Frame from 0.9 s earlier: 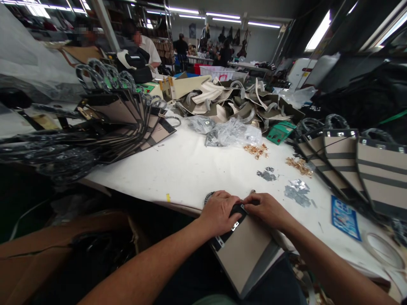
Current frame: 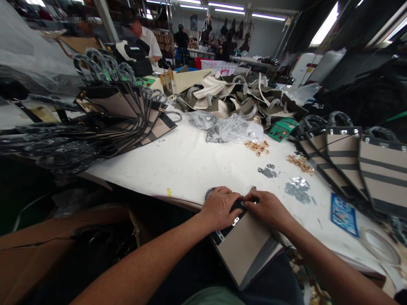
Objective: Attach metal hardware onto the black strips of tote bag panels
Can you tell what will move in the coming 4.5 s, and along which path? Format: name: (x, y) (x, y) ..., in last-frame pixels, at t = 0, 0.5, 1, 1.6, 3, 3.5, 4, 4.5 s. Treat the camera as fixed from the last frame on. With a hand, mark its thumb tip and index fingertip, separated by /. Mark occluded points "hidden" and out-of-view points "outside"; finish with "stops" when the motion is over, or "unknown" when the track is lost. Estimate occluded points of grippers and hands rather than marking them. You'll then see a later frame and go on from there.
black and beige tote bag panel with handle: (244, 242) (245, 243) (244, 243) (244, 243) hidden hidden (242, 226) (243, 241)
black-handled hand tool: hidden hidden hidden hidden hidden hidden (262, 211) (278, 213)

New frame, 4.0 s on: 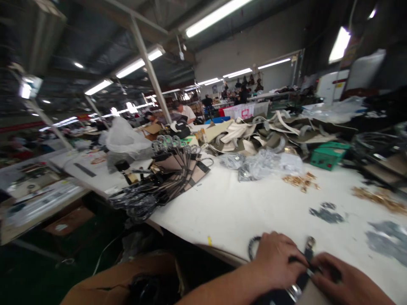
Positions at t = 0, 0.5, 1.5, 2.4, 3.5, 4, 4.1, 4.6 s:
black and beige tote bag panel with handle: (305, 295) outside outside outside hidden outside stops
black-handled hand tool: (329, 271) (347, 275) (327, 267) (324, 249) (296, 225) (307, 241) (308, 242) (321, 249)
left hand: (306, 268)/(305, 263) (302, 257)/(305, 259) (300, 259)/(305, 260) (304, 259)/(296, 251) unknown
right hand: (306, 268)/(313, 271) (344, 255)/(349, 274) (324, 253)/(329, 278) (310, 229)/(322, 254) (278, 218)/(290, 237) unknown

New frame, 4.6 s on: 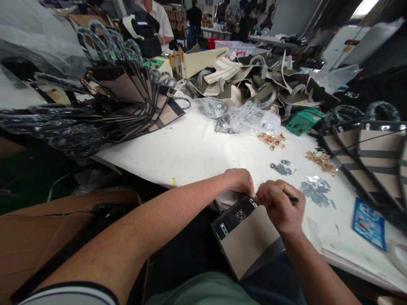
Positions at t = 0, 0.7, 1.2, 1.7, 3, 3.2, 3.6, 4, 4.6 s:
black and beige tote bag panel with handle: (248, 237) (246, 236) (246, 238) (260, 238) outside outside (315, 222) (326, 229) (331, 222)
black-handled hand tool: (282, 199) (284, 198) (296, 203) (302, 227) hidden hidden hidden (360, 184) hidden
small silver backing plate: (253, 202) (253, 201) (252, 202) (268, 203) hidden hidden hidden hidden hidden
left hand: (252, 198)/(251, 195) (253, 197)/(248, 194) (252, 197)/(249, 194) (266, 197)/(260, 198) (270, 194)/(277, 193) unknown
right hand: (271, 186)/(275, 206) (265, 184)/(269, 200) (274, 186)/(277, 204) (293, 221)/(290, 216) unknown

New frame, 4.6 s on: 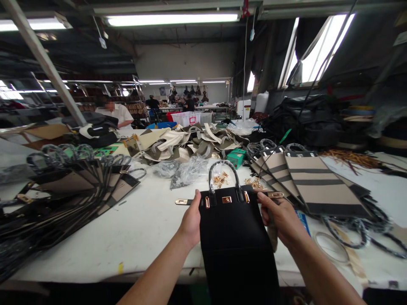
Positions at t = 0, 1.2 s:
left hand: (202, 190)/(223, 197) (209, 194)/(227, 204)
right hand: (258, 193)/(254, 193) (262, 203)/(263, 215)

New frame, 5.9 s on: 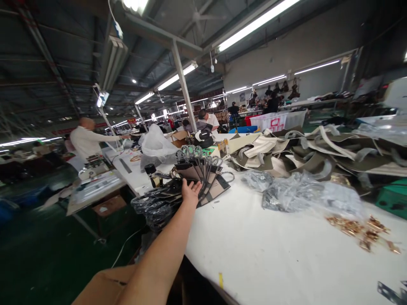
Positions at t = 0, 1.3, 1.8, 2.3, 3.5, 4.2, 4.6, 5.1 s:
black and beige tote bag panel with handle: (189, 176) (167, 251) hidden hidden hidden outside outside outside
left hand: (184, 179)/(188, 180) (240, 268)/(234, 266) unknown

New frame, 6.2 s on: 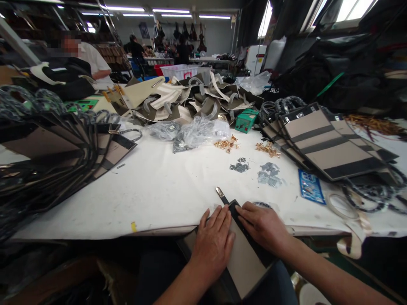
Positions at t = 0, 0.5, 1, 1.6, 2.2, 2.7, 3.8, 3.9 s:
black and beige tote bag panel with handle: (238, 254) (237, 254) (236, 258) (237, 261) (234, 264) (235, 263) stops
small silver backing plate: hidden hidden hidden (270, 178) (228, 214) (232, 210) (234, 215) (235, 215)
left hand: (233, 234)/(233, 214) (233, 235)/(233, 215) (229, 237)/(232, 215) (231, 231)/(232, 216) (230, 229)/(233, 217) (231, 229)/(233, 217) (232, 219)/(234, 218) (232, 219)/(234, 218)
right hand: (242, 218)/(234, 211) (242, 220)/(234, 213) (275, 178)/(274, 179) (273, 179)/(273, 182) (231, 213)/(232, 214) (235, 212)/(237, 211) stops

